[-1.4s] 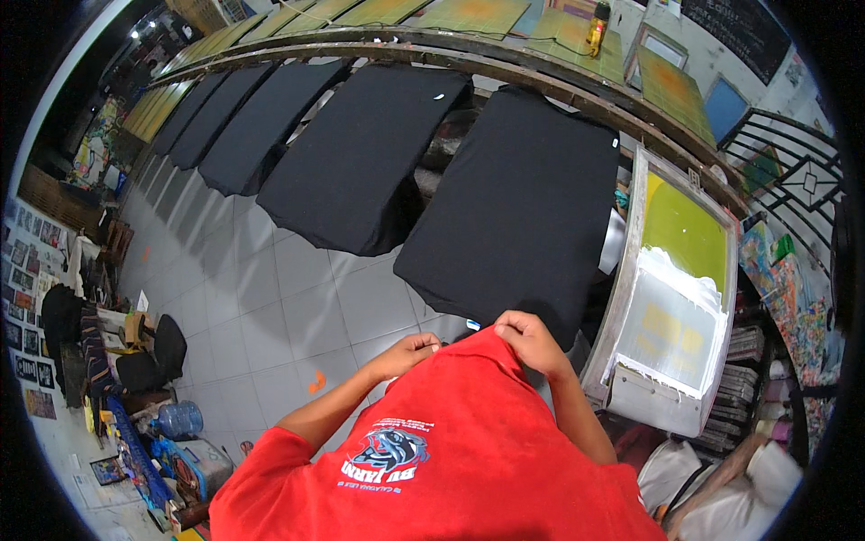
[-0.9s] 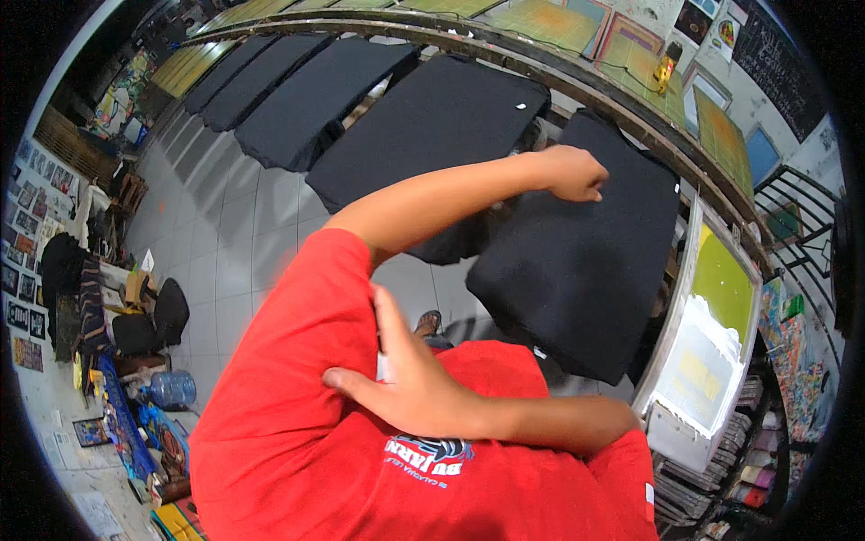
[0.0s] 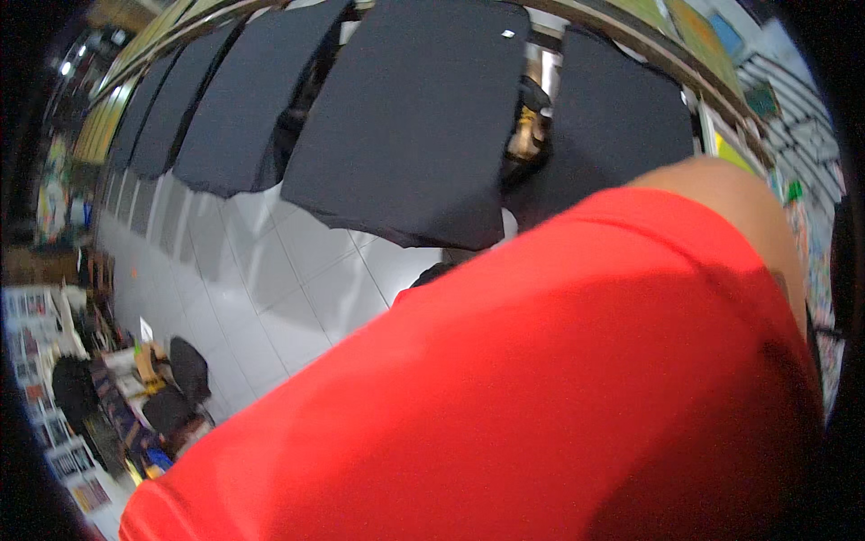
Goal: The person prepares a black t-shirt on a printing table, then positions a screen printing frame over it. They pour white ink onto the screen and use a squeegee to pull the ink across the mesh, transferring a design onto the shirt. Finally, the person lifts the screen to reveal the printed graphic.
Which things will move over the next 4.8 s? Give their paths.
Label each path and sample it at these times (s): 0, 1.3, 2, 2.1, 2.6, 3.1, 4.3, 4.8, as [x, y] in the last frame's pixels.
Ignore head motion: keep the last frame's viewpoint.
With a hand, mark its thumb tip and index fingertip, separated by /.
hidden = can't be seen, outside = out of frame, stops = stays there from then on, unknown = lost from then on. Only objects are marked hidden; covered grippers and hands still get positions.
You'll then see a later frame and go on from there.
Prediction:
left hand: [706, 368]/[718, 357] [573, 375]/[571, 366] [622, 414]/[618, 413] [623, 419]/[621, 417] [606, 436]/[603, 431] [601, 522]/[607, 517] outside outside
right hand: [609, 390]/[621, 321] [578, 537]/[592, 525] [564, 513]/[557, 512] [563, 516]/[556, 513] outside outside outside outside

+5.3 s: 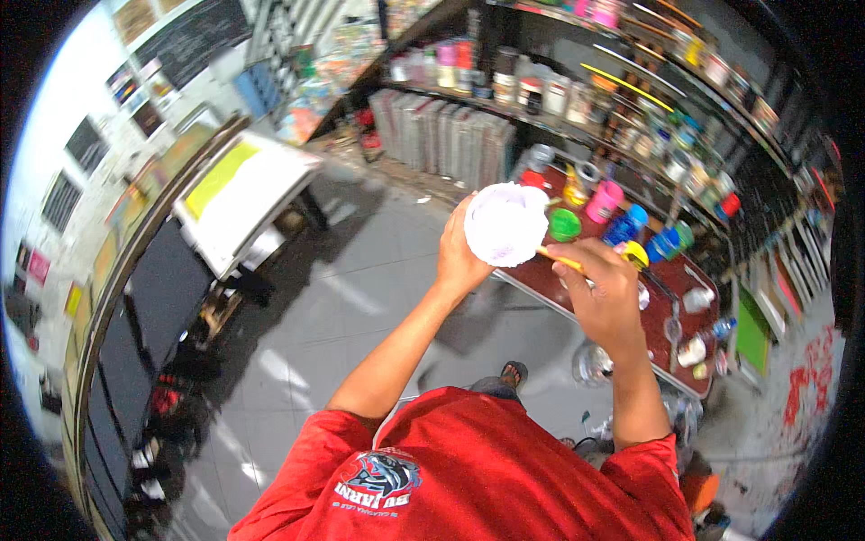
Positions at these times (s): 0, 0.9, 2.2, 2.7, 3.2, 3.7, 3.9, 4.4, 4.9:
white plastic ink cup: [506, 225] [296, 186] [153, 185] [170, 179] [173, 188] [174, 197] [177, 198] [191, 199] [179, 205]
spatula with orange-yellow handle: [547, 253] [291, 175] [158, 156] [195, 167] [197, 187] [217, 183] [221, 182] [243, 164] [253, 159]
left hand: [512, 247]/[483, 196] [294, 203]/[272, 165] [155, 198]/[132, 178] [170, 193]/[150, 170] [174, 200]/[153, 180] [175, 215]/[153, 192] [180, 218]/[157, 196] [199, 217]/[175, 206] [189, 218]/[168, 215]
right hand: [562, 265]/[561, 248] [325, 183]/[301, 179] [167, 150]/[167, 145] [211, 159]/[208, 165] [215, 186]/[211, 190] [233, 182]/[232, 186] [244, 177]/[241, 181] [265, 149]/[262, 156] [272, 143]/[270, 148]

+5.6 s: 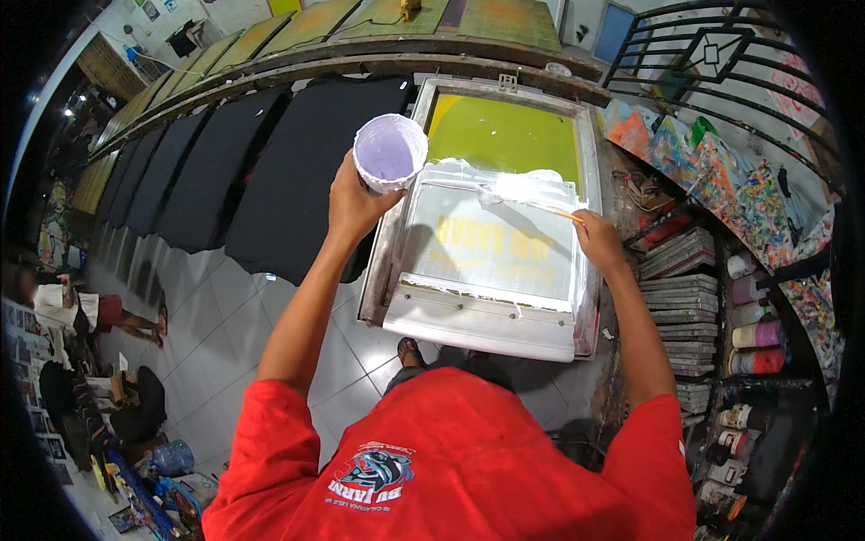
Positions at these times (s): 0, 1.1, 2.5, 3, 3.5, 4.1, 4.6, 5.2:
white plastic ink cup: [389, 153] [390, 163] [459, 196] [446, 193] [444, 186] [402, 134] [393, 143] [376, 159]
spatula with orange-yellow handle: [538, 206] [564, 219] [508, 187] [508, 183] [497, 177] [465, 159] [490, 183] [511, 198]
left hand: [402, 189]/[373, 149] [412, 202]/[376, 164] [443, 211]/[437, 159] [441, 209]/[423, 157] [430, 195]/[423, 146] [396, 148]/[374, 100] [384, 171]/[361, 122] [379, 193]/[351, 160]
right hand: [577, 224]/[574, 212] [620, 232]/[620, 233] [540, 209]/[550, 214] [532, 197]/[543, 200] [544, 189]/[542, 186] [496, 161]/[488, 186] [531, 194]/[522, 209] [544, 202]/[543, 204]

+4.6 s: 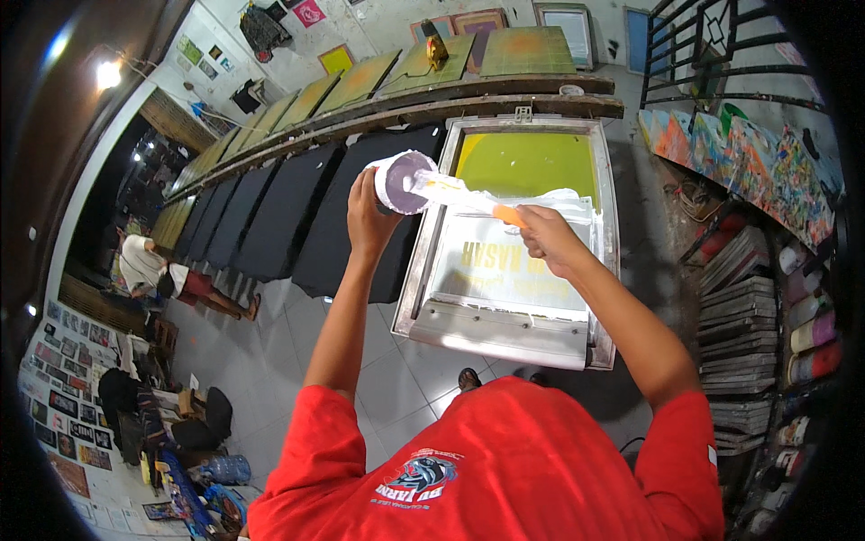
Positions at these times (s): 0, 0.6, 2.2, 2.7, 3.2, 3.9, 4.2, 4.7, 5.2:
white plastic ink cup: [404, 183] [396, 198] [394, 203] [409, 196] [414, 196] [434, 192] [424, 199] [453, 221] [491, 368]
spatula with orange-yellow handle: [480, 204] [529, 217] [554, 220] [548, 228] [522, 221] [595, 236] [616, 259] [664, 275] [567, 387]
left hand: [402, 205]/[375, 169] [405, 225]/[378, 200] [408, 231]/[379, 203] [426, 223]/[396, 193] [433, 228]/[399, 194] [446, 221]/[427, 190] [437, 227]/[421, 192] [460, 253]/[454, 207] [488, 365]/[504, 328]
right hand: [518, 208]/[513, 223] [549, 217]/[552, 220] [572, 227]/[579, 226] [566, 241]/[568, 241] [542, 232]/[549, 231] [598, 255]/[598, 256] [597, 296]/[600, 294] [623, 319]/[615, 327] [473, 497]/[480, 495]

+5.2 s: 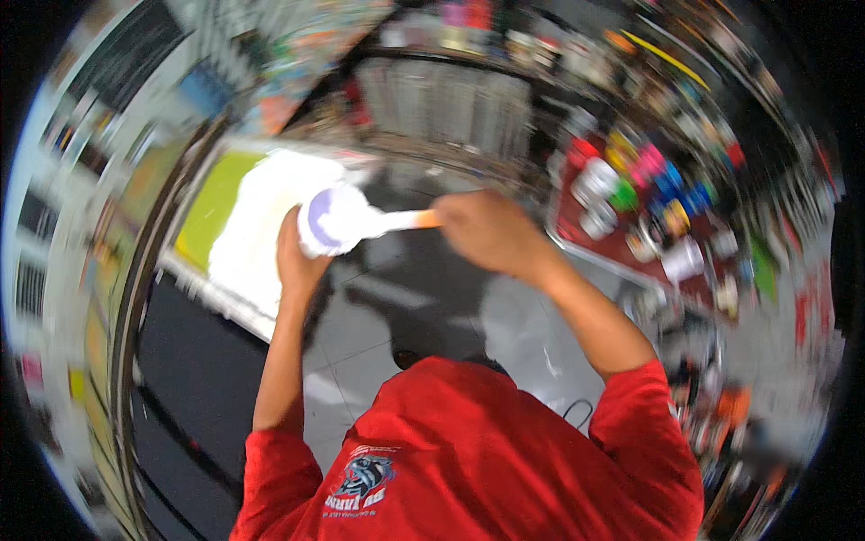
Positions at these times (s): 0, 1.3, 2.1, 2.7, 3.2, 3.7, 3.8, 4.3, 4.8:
white plastic ink cup: [333, 220] [708, 289] [706, 278] [706, 278] [706, 278] hidden hidden hidden hidden
spatula with orange-yellow handle: [403, 219] [734, 282] [734, 282] [734, 282] [734, 282] hidden hidden hidden hidden
left hand: [339, 242]/[305, 206] [699, 308]/[695, 283] [685, 315]/[675, 291] [704, 347]/[688, 323] [548, 374]/[522, 361] [383, 393]/[375, 391] [346, 390]/[344, 387] [270, 336]/[279, 336] [282, 332]/[284, 336]
right hand: [443, 218]/[450, 225] [612, 490]/[603, 485] [689, 428]/[684, 425] [703, 325]/[676, 318] [579, 380]/[555, 396] [495, 249]/[488, 252] [468, 208]/[461, 214] [372, 148]/[368, 164] [383, 150]/[383, 160]

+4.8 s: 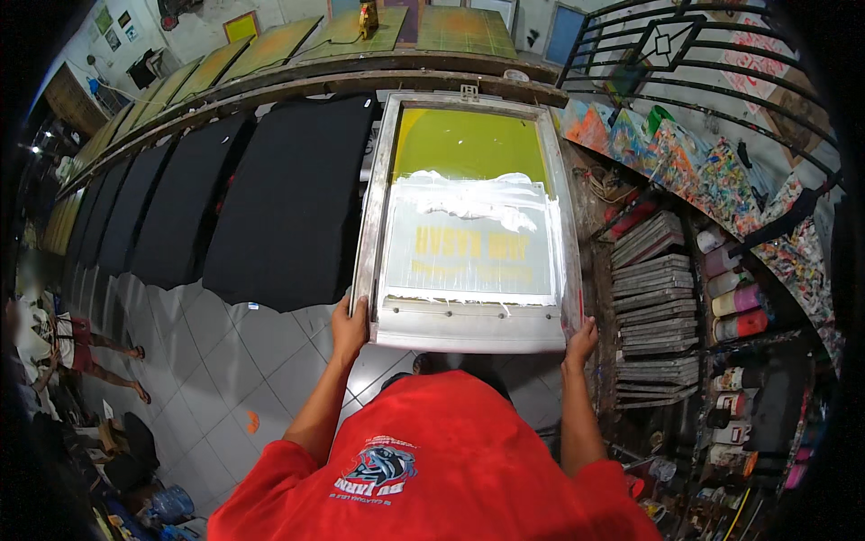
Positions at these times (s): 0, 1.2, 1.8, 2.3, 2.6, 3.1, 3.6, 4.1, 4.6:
aluminium squeegee: [469, 326] [481, 261] [482, 187] [480, 211] [481, 220] [482, 200] [475, 286] [478, 269] [473, 314]
left hand: [363, 297]/[361, 295] [393, 263]/[402, 245] [414, 190]/[418, 178] [404, 215]/[413, 202] [401, 225]/[411, 209] [405, 202]/[413, 189] [396, 293]/[401, 277] [398, 274]/[403, 260] [396, 321]/[404, 300]
right hand: [591, 317]/[581, 316] [566, 275]/[560, 257] [545, 203]/[545, 191] [547, 228]/[546, 215] [554, 234]/[551, 216] [551, 210]/[551, 200] [557, 299]/[549, 284] [555, 279]/[552, 264] [552, 325]/[543, 305]

